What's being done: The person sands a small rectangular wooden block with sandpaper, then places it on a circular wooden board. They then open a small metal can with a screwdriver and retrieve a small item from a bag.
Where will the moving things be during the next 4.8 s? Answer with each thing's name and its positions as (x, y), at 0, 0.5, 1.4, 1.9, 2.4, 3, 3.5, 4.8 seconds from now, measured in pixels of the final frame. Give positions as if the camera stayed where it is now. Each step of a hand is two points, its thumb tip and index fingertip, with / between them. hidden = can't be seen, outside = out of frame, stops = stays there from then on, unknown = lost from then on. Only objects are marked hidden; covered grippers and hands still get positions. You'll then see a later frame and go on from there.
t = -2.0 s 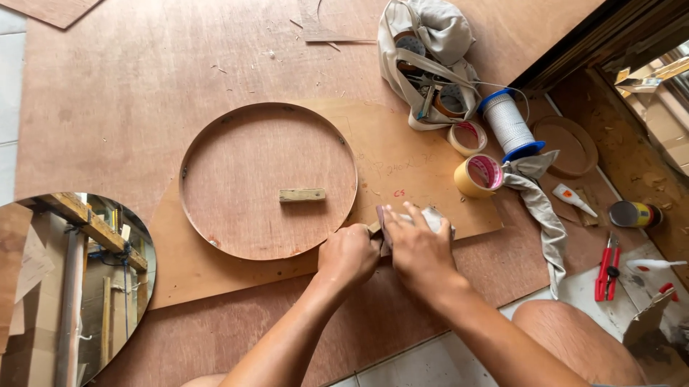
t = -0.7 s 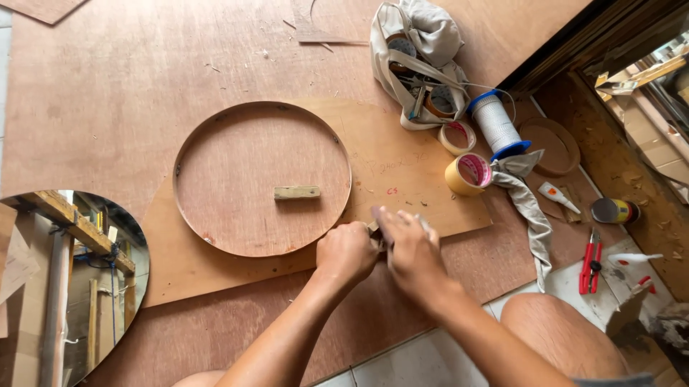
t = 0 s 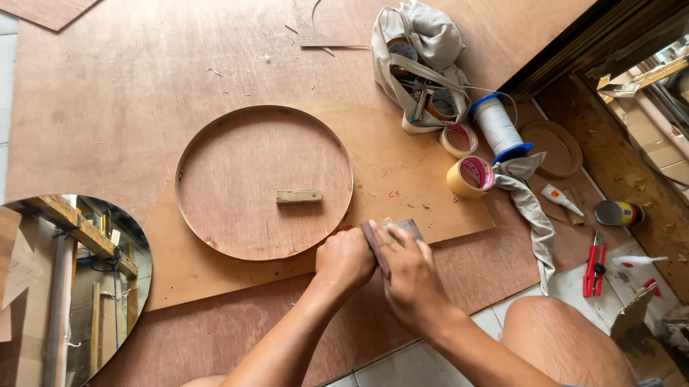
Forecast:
piece of sandpaper: (395, 235) (404, 226) (413, 222) (407, 225) (390, 235) (402, 231) (420, 234) (409, 240)
left hand: (366, 247)/(363, 253) (368, 246)/(365, 252) (379, 230)/(374, 228) (370, 233)/(366, 227) (362, 247)/(365, 248) (375, 244)/(369, 250) (370, 249)/(360, 256) (380, 255)/(361, 257)
right hand: (392, 261)/(368, 233) (399, 250)/(383, 212) (395, 237)/(378, 213) (394, 236)/(375, 209) (388, 253)/(368, 226) (395, 255)/(370, 228) (394, 262)/(370, 235) (403, 267)/(373, 238)

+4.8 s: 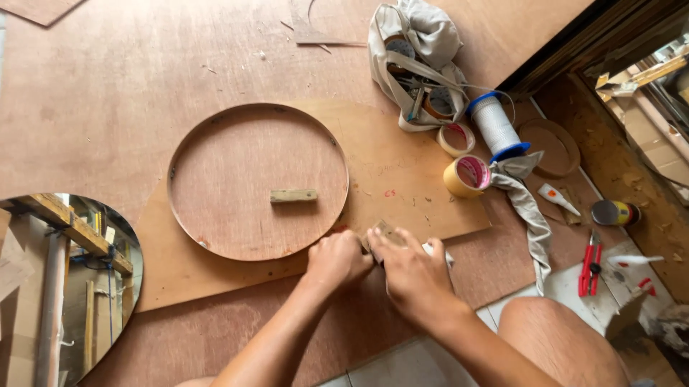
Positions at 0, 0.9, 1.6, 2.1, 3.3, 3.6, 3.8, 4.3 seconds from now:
small rectangular wooden block: (366, 246) (368, 213) (340, 188) (328, 180) (356, 215) (347, 199) (342, 195) (357, 214)
piece of sandpaper: (405, 241) (470, 219) (476, 229) stops
left hand: (376, 255)/(356, 257) (376, 224)/(362, 233) (351, 200)/(338, 208) (337, 189)/(329, 198) (361, 231)/(352, 201) (353, 208)/(352, 201) (348, 197)/(340, 196) (358, 224)/(362, 218)
right hand: (399, 267)/(369, 238) (451, 233)/(444, 192) (356, 281)/(355, 239) (364, 252)/(359, 261) (364, 267)/(375, 221) (393, 206)/(419, 183) (341, 285)/(349, 234) (394, 230)/(409, 251)

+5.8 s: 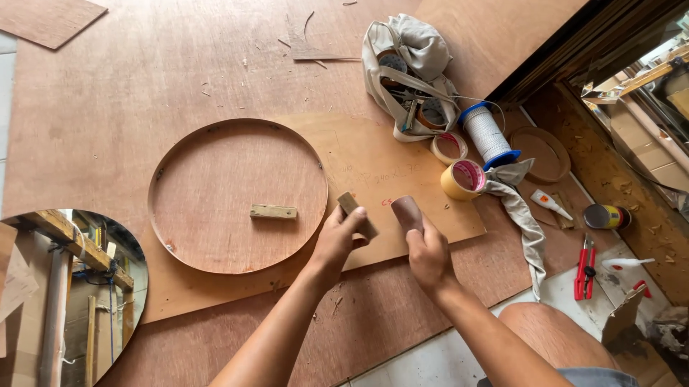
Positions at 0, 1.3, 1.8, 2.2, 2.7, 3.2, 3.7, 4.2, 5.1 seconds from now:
small rectangular wooden block: (356, 216) (388, 266) (388, 266) (404, 239) (372, 223) (365, 227) (374, 225) (244, 175) (305, 188)
small rectangular wooden block: (273, 212) (273, 212) (273, 212) (273, 212) (273, 212) (273, 212) (273, 212) (273, 212) (396, 179)
piece of sandpaper: (408, 215) (447, 216) (447, 216) (447, 216) (431, 209) (387, 199) (406, 200) (449, 212) (449, 212)
round rimmed wooden board: (238, 196) (238, 196) (238, 196) (238, 196) (238, 196) (238, 196) (238, 196) (238, 196) (343, 223)
left hand: (364, 206)/(367, 205) (296, 190)/(357, 164) (267, 160)/(307, 139) (399, 264)/(391, 237) (384, 231)/(375, 217) (374, 237)/(367, 223) (379, 237)/(371, 221) (264, 174)/(247, 173) (310, 193)/(300, 183)
right hand: (406, 236)/(403, 204) (387, 212)/(380, 185) (381, 244)/(399, 222) (407, 213)/(395, 227) (410, 229)/(428, 216) (396, 230)/(391, 210) (413, 238)/(401, 196) (318, 255)/(298, 240) (391, 190)/(399, 187)

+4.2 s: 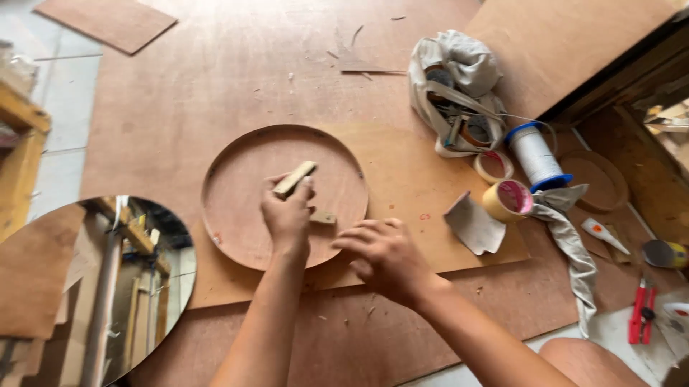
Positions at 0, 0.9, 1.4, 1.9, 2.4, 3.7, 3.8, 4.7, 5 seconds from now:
small rectangular wooden block: (294, 178) (350, 195) (355, 188) (370, 226) (377, 225) stops
small rectangular wooden block: (321, 217) (441, 193) (441, 214) (394, 224) (387, 231) (382, 238) stops
round rimmed wooden board: (284, 197) (379, 235) stops
left hand: (311, 179)/(294, 177) (353, 201)/(344, 191) (355, 202)/(352, 195) (368, 250)/(366, 264) (371, 248)/(371, 222) (373, 260)/(368, 217) (393, 235)/(382, 210) (489, 243)/(476, 253) (347, 206)/(367, 191)
right hand: (356, 263)/(338, 245) (432, 205)/(439, 202) (438, 212)/(425, 222) (393, 231)/(393, 256) (391, 252)/(389, 200) (402, 244)/(392, 209) (411, 232)/(410, 198) (537, 163)/(503, 164) (512, 124)/(502, 127)

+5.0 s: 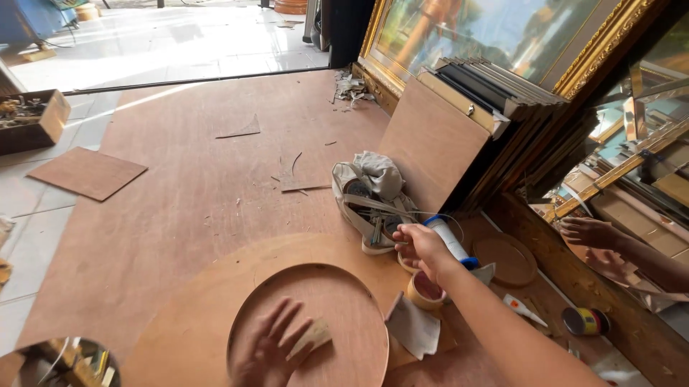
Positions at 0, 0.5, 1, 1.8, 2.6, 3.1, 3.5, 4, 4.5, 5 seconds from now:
left hand: (262, 319)/(288, 300) (220, 291)/(253, 265) (222, 292)/(255, 267) (228, 291)/(259, 268) (231, 293)/(261, 274) (230, 299)/(262, 278) (234, 297)/(265, 276) (241, 298)/(270, 278) (238, 291)/(269, 268) (300, 325)/(326, 319)
right hand: (404, 225)/(398, 229) (375, 193)/(376, 207) (383, 171)/(389, 156) (346, 169)/(357, 185) (378, 168)/(383, 163) (406, 190)/(401, 177) (388, 199)/(396, 198) (383, 195)/(382, 192) (374, 201)/(375, 201) (343, 264)/(346, 274)

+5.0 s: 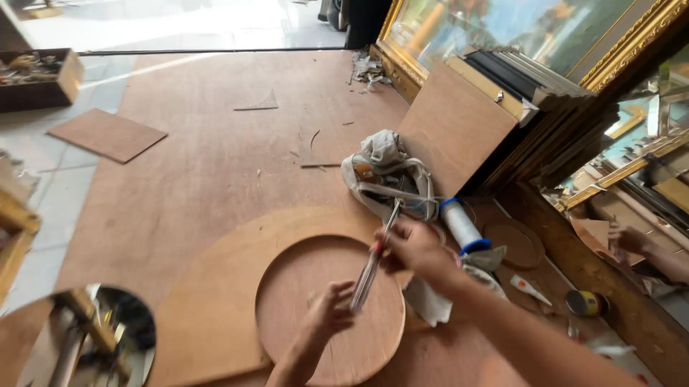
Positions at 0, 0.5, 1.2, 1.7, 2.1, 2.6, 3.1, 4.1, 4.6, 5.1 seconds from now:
red-handled screwdriver: (376, 254) (290, 369) (354, 372) (535, 323) (401, 330) outside outside outside (362, 382) (366, 356)
small metal can: (587, 303) (587, 303) (587, 303) (586, 305) (556, 283) (387, 328) (342, 377) outside outside outside
left hand: (334, 286)/(356, 284) (305, 382)/outside (357, 384)/(359, 385) (534, 338)/(538, 346) (397, 351)/(395, 358) outside outside/(331, 353) outside/(316, 366) outside/(308, 373) outside/(360, 373)
right hand: (377, 233)/(378, 243) (365, 385)/outside (458, 293)/(451, 287) (574, 298)/(609, 298) (544, 296)/(562, 273) (396, 341)/(395, 318) (376, 374)/(360, 347) outside/(375, 383) (380, 360)/(377, 355) (359, 350)/(353, 345)

